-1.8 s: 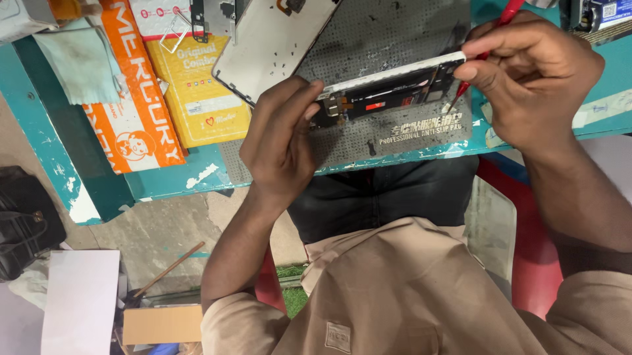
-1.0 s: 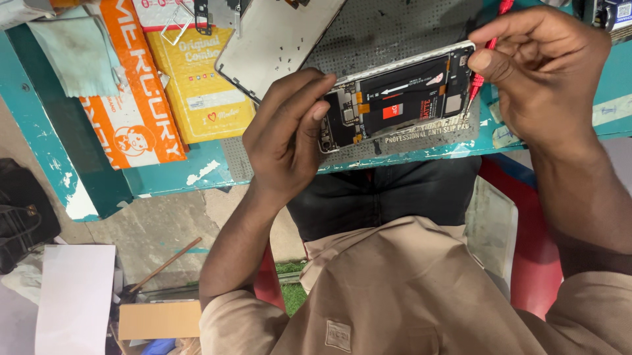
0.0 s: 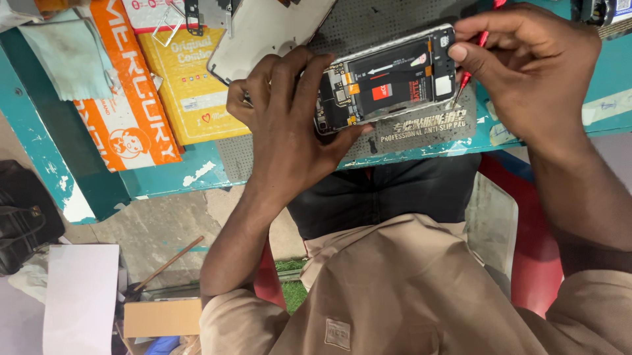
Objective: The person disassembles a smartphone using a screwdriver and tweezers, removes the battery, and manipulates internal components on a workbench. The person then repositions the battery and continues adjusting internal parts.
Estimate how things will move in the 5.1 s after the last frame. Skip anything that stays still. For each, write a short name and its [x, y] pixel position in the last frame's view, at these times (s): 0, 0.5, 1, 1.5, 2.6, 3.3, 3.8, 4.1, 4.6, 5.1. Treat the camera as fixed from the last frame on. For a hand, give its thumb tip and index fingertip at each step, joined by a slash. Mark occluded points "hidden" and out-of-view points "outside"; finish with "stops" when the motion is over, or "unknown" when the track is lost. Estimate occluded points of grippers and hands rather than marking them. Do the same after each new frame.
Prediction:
opened white smartphone: [385, 81] [379, 81] [377, 78] [375, 79] [374, 78] [373, 80] [372, 78] [379, 73] stops
red precision screwdriver: [481, 42] [493, 38] [497, 67] [489, 77] [476, 95] [483, 73] [519, 66] [503, 81] [500, 86] [494, 89]
left hand: [369, 132]/[327, 57] [369, 128]/[327, 58] [370, 127]/[329, 59] [368, 125]/[328, 58] [369, 124]/[327, 56] [368, 126]/[326, 59] [375, 123]/[335, 62] [408, 113]/[387, 44] [405, 107]/[395, 51] [406, 108]/[395, 52]
right hand: [461, 50]/[463, 30] [472, 60]/outside [458, 81]/[553, 36] [447, 93]/[534, 53] [452, 110]/[485, 85] [456, 95]/[499, 54] [474, 84]/[584, 46] [465, 88]/[567, 61] [461, 99]/[563, 64] [457, 104]/[542, 75]

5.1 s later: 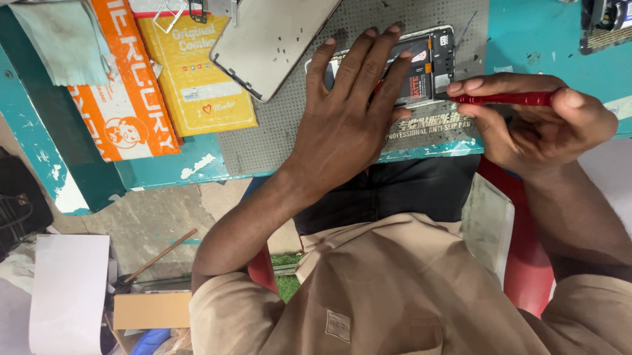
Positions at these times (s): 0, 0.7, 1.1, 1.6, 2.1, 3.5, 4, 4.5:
red precision screwdriver: [504, 99] [494, 102] [495, 98] [522, 77] [549, 59] [557, 55] [554, 42] [555, 45]
left hand: [413, 113]/[404, 57] [394, 108]/[410, 72] [397, 109]/[406, 85] [412, 98]/[414, 85] [416, 109]/[407, 94] [414, 107]/[429, 87] [429, 104]/[440, 33] [450, 97]/outside
right hand: [464, 112]/[555, 87] [452, 105]/[543, 98] [448, 111]/[539, 98] [471, 88]/[591, 65] [484, 80]/outside [488, 79]/outside [488, 69]/outside [488, 71]/outside

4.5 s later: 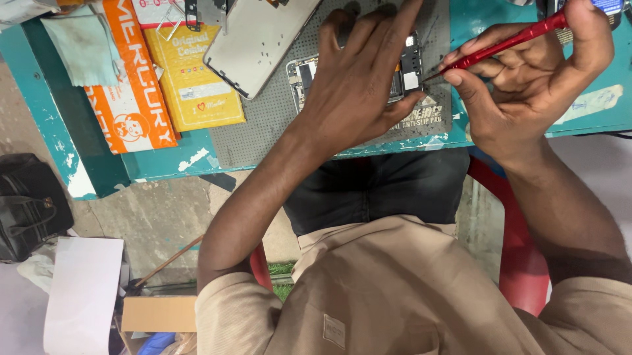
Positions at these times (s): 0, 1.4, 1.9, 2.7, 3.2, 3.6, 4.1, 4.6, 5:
opened white smartphone: [355, 74] [358, 75] [354, 85] [353, 80] [355, 83] [349, 83] [350, 83] [348, 87] [348, 88]
red precision screwdriver: [504, 44] [513, 39] outside [446, 13] [431, 20] [418, 24] [413, 26] [415, 25] [414, 20]
left hand: [422, 98]/outside [423, 115]/outside [383, 124]/[352, 39] [379, 121]/[351, 43] [379, 125]/[353, 46] [380, 123]/[354, 43] [374, 120]/[350, 45] [380, 123]/[348, 47] [381, 127]/[345, 47]
right hand: [454, 72]/[569, 13] [460, 70]/[587, 6] [435, 31]/outside [422, 48]/outside [418, 45]/outside [410, 43]/outside [408, 47]/outside [410, 51]/outside [409, 48]/outside

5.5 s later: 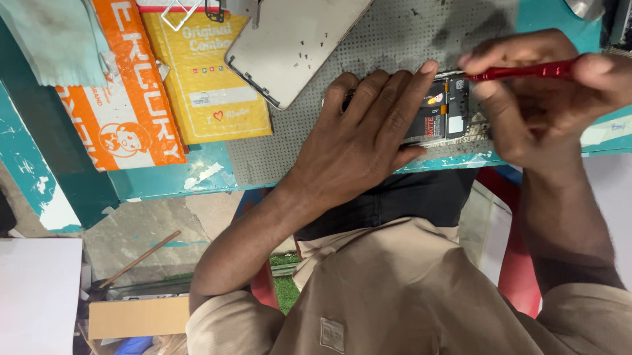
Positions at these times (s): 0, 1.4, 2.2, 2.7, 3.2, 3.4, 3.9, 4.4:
opened white smartphone: [405, 115] [400, 118] [401, 120] [411, 125] [413, 125] [412, 126] [417, 126] [426, 117]
red precision screwdriver: [523, 72] [525, 76] [536, 26] [512, 29] stops
left hand: [429, 157]/[416, 72] [430, 157]/[419, 74] [429, 161]/[424, 75] [424, 156]/[431, 100] [429, 158]/[434, 103] [427, 158]/[433, 103] [420, 141]/[447, 106] [374, 125]/[396, 108]
right hand: [476, 77]/[567, 52] [460, 106]/[566, 71] [505, 73]/[560, 9] [491, 131]/[507, 80] [475, 108]/[502, 91] [479, 108]/[501, 94] [491, 96]/[503, 77] [542, 90]/[535, 96]

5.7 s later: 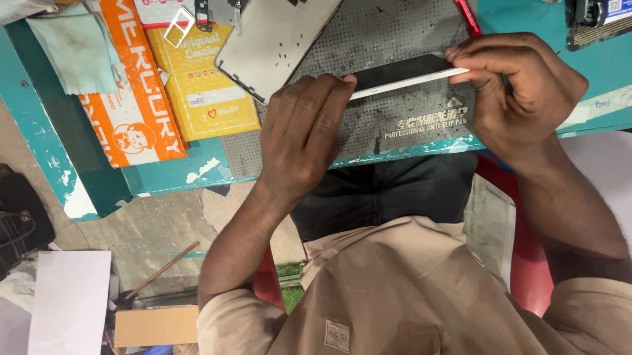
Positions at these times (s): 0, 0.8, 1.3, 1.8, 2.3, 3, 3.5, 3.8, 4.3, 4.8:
opened white smartphone: [380, 81] [383, 73] [388, 72] [387, 72] [387, 82] [390, 82] [390, 80] [392, 80] [390, 74] [392, 64]
left hand: [331, 108]/[346, 76] [324, 102]/[339, 61] [324, 112]/[347, 72] [324, 109]/[351, 69] [331, 100]/[344, 73] [322, 105]/[346, 71] [328, 114]/[348, 79] [347, 112]/[352, 95] [351, 101]/[354, 83] [325, 105]/[352, 61]
right hand: [460, 51]/[462, 53] [449, 73]/[473, 67] [452, 62]/[472, 52] [456, 66]/[473, 53] [455, 73]/[478, 63] [456, 73]/[479, 65] [448, 65]/[477, 55] [465, 55]/[480, 55] [461, 57]/[478, 56] [445, 67]/[457, 60]

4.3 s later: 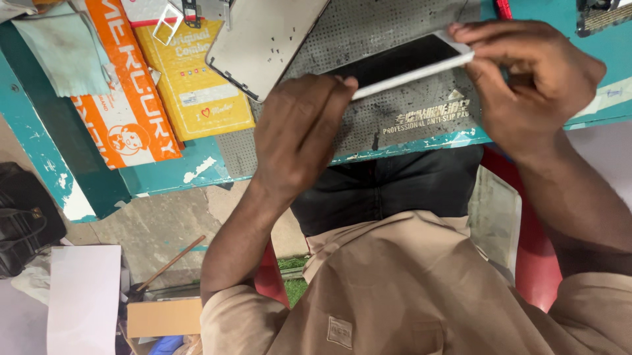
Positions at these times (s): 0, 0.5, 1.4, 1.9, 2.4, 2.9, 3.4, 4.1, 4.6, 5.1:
opened white smartphone: [387, 68] [389, 56] [286, 42] [247, 40] [256, 39] [379, 83] [385, 80] [390, 74] [389, 79] [393, 82]
left hand: [346, 97]/[348, 78] [320, 101]/[345, 55] [251, 84]/[231, 61] [214, 78]/[192, 49] [217, 77]/[193, 50] [330, 97]/[323, 57] [336, 96]/[330, 62] [338, 96]/[337, 60] [338, 95]/[338, 61] [342, 98]/[342, 70]
right hand: [464, 48]/[483, 47] [448, 58]/[460, 51] [445, 59]/[440, 53] [390, 38]/[402, 35] [348, 5]/[357, 15] [449, 78]/[466, 9] [430, 97]/[461, 24] [433, 85]/[470, 38] [449, 92]/[468, 55] [461, 73]/[474, 52]

